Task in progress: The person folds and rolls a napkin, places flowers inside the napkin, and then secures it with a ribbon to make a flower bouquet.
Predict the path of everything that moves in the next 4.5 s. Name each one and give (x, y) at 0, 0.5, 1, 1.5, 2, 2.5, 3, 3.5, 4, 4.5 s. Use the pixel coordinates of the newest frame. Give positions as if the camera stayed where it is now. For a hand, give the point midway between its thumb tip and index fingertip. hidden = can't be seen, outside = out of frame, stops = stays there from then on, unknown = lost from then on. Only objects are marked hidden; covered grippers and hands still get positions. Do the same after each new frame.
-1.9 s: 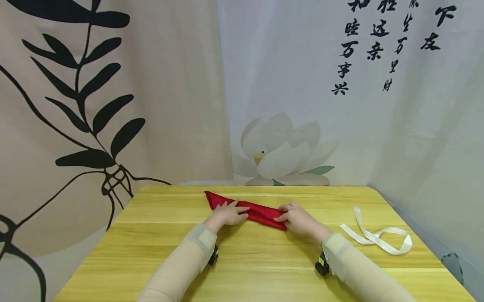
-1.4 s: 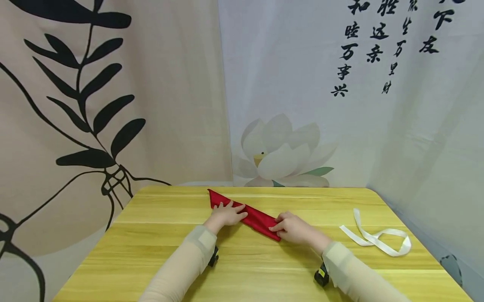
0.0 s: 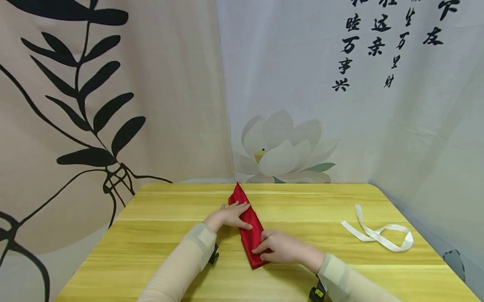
white ribbon: (378, 237) (378, 237) (378, 237) (378, 237) (378, 237) (378, 237) (378, 237) (398, 223) (388, 215) (380, 215)
right hand: (252, 255) (248, 263) (246, 267) (247, 266) (261, 241) (304, 215) (340, 218) (349, 232) (342, 232) (326, 225)

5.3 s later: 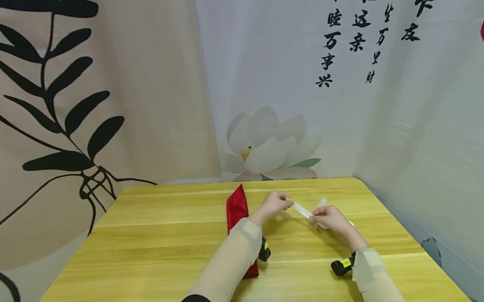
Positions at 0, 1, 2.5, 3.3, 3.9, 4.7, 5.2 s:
white ribbon: (310, 216) (288, 213) (252, 218) (245, 221) stops
left hand: (288, 204) (236, 192) (163, 214) (155, 224) (161, 216) (214, 219) (218, 222)
right hand: (305, 218) (298, 215) (285, 216) (291, 217) (287, 217) (286, 218) (287, 214)

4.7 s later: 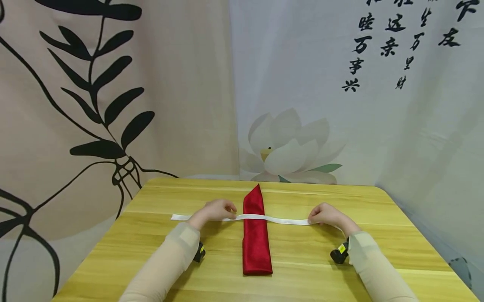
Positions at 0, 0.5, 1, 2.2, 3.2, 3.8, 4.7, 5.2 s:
white ribbon: (265, 218) (266, 218) (266, 215) (254, 213) (253, 204) (252, 200) (254, 197) (254, 196)
left hand: (231, 215) (235, 218) (232, 216) (188, 214) (190, 205) (190, 196) (194, 192) (195, 192)
right hand: (304, 221) (304, 217) (303, 212) (302, 214) (301, 204) (303, 200) (301, 197) (300, 196)

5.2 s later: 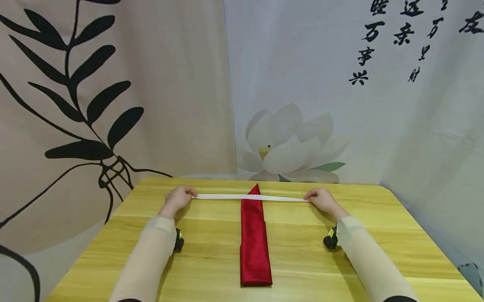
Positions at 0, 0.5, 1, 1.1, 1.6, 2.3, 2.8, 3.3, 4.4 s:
white ribbon: (253, 197) (253, 195) (254, 195) (254, 195) (254, 192) (262, 185) (262, 186) (262, 187) (262, 190)
left hand: (190, 194) (193, 192) (192, 192) (192, 193) (194, 191) (198, 187) (199, 186) (195, 186) (190, 187)
right hand: (301, 198) (300, 196) (304, 198) (304, 197) (301, 194) (301, 189) (301, 187) (304, 188) (312, 194)

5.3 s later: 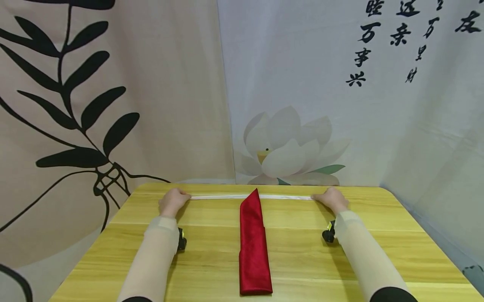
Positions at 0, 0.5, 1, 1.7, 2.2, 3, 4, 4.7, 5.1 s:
white ribbon: (262, 196) (263, 199) (262, 201) (263, 207) (264, 210) (266, 217) (267, 224) stops
left hand: (184, 196) (182, 196) (179, 198) (177, 206) (176, 210) (173, 217) (170, 224) stops
right hand: (313, 199) (313, 201) (313, 203) (315, 209) (316, 213) (319, 219) (322, 224) stops

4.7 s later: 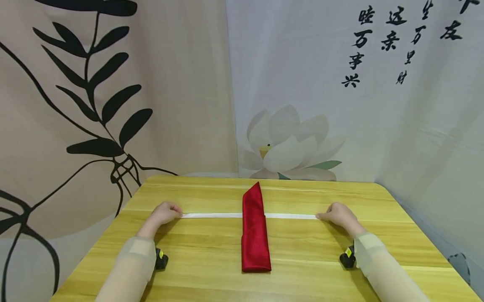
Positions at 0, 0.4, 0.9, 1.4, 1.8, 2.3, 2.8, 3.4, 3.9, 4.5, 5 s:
left hand: (177, 215) (177, 214) (184, 195) (205, 189) (223, 195) (232, 192) (237, 194) (247, 202) (247, 202) (250, 204) (246, 203)
right hand: (320, 217) (320, 215) (308, 199) (293, 200) (282, 206) (271, 203) (260, 204) (253, 207) stops

